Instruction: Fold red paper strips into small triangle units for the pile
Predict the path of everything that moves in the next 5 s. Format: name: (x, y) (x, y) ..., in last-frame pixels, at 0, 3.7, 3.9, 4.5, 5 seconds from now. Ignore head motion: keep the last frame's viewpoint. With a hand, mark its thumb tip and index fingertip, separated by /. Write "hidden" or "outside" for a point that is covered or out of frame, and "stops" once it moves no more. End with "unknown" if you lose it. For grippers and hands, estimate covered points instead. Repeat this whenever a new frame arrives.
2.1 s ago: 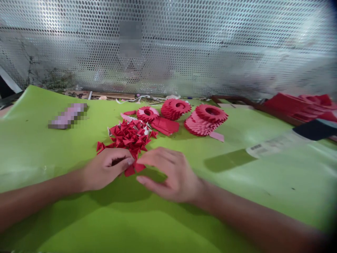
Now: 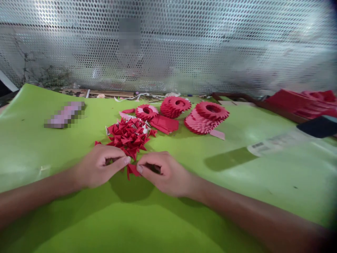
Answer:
folded red paper triangle unit: (133, 170) (132, 169) (134, 163) (136, 158) (136, 163)
left hand: (129, 158)/(122, 172) (79, 107)/(62, 93) (85, 108)/(85, 110) (134, 158)/(124, 171) (133, 161)/(133, 166)
right hand: (136, 167)/(143, 178) (134, 166)/(141, 177) (137, 159)/(141, 171) (140, 159)/(140, 163) (141, 168)/(139, 174)

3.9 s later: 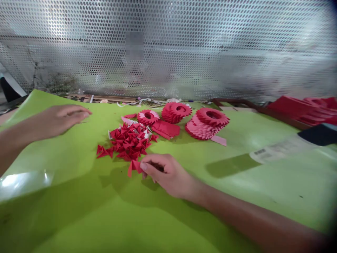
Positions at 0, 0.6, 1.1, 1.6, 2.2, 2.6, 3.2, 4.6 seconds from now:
folded red paper triangle unit: (135, 167) (138, 163) (137, 167) (133, 170) (131, 167) (131, 165) (137, 159) (138, 168)
left hand: (89, 113)/(89, 114) (136, 162)/(125, 175) (135, 165)/(134, 171) (132, 170)/(134, 169) (131, 169)/(134, 167) (131, 167)/(133, 166) (133, 164)/(136, 154) (136, 170)/(128, 181)
right hand: (139, 163)/(142, 176) (141, 164)/(141, 168) (142, 173)/(140, 179) (138, 179)/(135, 180) (137, 175)/(135, 177) (137, 168)/(136, 167) (145, 158)/(147, 159) (138, 163)/(142, 177)

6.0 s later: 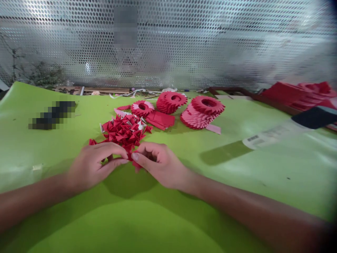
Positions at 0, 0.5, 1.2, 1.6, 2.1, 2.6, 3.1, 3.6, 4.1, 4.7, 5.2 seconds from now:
folded red paper triangle unit: (134, 160) (132, 155) (129, 160) (134, 162) (133, 156) (131, 156) (131, 159) (131, 158) (130, 154) (131, 155) (129, 158)
left hand: (127, 159)/(127, 160) (129, 157)/(129, 152) (130, 158)/(122, 172) (124, 163)/(135, 160) (121, 156)/(126, 157) (119, 154)/(120, 160) (121, 157)/(122, 163) (121, 156)/(122, 163) (121, 156)/(121, 161) (120, 156)/(121, 160) (122, 159)/(122, 163)
right hand: (130, 154)/(136, 167) (130, 160)/(135, 167) (129, 163)/(133, 170) (133, 157)/(137, 167) (131, 157)/(136, 164) (136, 145)/(135, 159) (133, 149)/(136, 163) (132, 151)/(135, 163) (132, 150)/(134, 161) (133, 151)/(136, 163) (130, 156)/(133, 164)

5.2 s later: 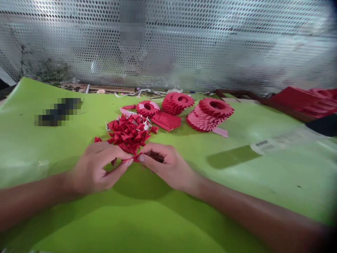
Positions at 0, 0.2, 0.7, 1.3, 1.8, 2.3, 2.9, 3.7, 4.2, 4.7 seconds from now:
folded red paper triangle unit: (136, 158) (136, 159) (136, 155) (132, 164) (132, 171) (132, 171) (134, 163) (136, 161) (135, 161) (133, 162)
left hand: (128, 159)/(129, 163) (129, 159)/(129, 163) (127, 155)/(127, 160) (132, 156)/(131, 164) (133, 164)/(126, 174) (131, 160)/(124, 173) (136, 169)/(126, 172) (135, 158)/(126, 168) (134, 159)/(124, 172) (135, 160)/(126, 175)
right hand: (136, 157)/(139, 164) (137, 157)/(140, 165) (139, 153)/(139, 162) (134, 160)/(139, 168) (135, 164)/(137, 172) (137, 163)/(138, 171) (139, 156)/(142, 166) (136, 158)/(142, 171) (136, 157)/(138, 165) (137, 166)/(133, 168)

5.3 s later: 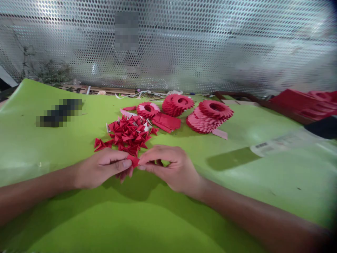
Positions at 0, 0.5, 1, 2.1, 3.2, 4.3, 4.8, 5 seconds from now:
red rectangular paper strip: hidden hidden hidden hidden hidden (161, 122) (177, 108) (155, 143)
left hand: (132, 163)/(128, 178) (133, 161)/(126, 175) (134, 164)/(123, 178) (136, 160)/(124, 172) (132, 160)/(121, 175) (123, 152)/(124, 154) (124, 155)/(126, 156) (127, 160)/(132, 154)
right hand: (137, 167)/(135, 167) (137, 160)/(141, 154) (135, 162)/(135, 168) (137, 161)/(144, 172) (134, 164)/(144, 174) (168, 123)/(165, 125) (187, 104)/(180, 107) (154, 129)/(154, 137)

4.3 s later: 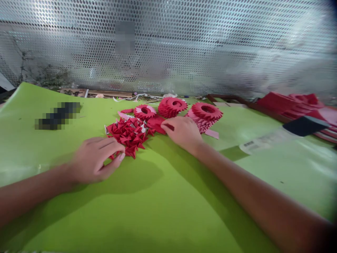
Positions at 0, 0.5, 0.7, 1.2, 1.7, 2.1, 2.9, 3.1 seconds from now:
red rectangular paper strip: (158, 124) (172, 110) (152, 143) (140, 166) (135, 158) (134, 157) (134, 158) (136, 159)
left hand: (122, 152)/(123, 154) (123, 155)/(125, 156) (126, 159)/(131, 154) (132, 167)/(130, 167) (129, 158)/(128, 150) (131, 157)/(132, 148) (130, 155)/(132, 156) (130, 157)/(132, 159)
right hand: (164, 124)/(162, 126) (181, 107)/(175, 110) (151, 130)/(151, 138) (139, 155)/(135, 158) (133, 162)/(131, 156) (135, 159)/(132, 161) (134, 158)/(133, 162) (132, 163)/(133, 167)

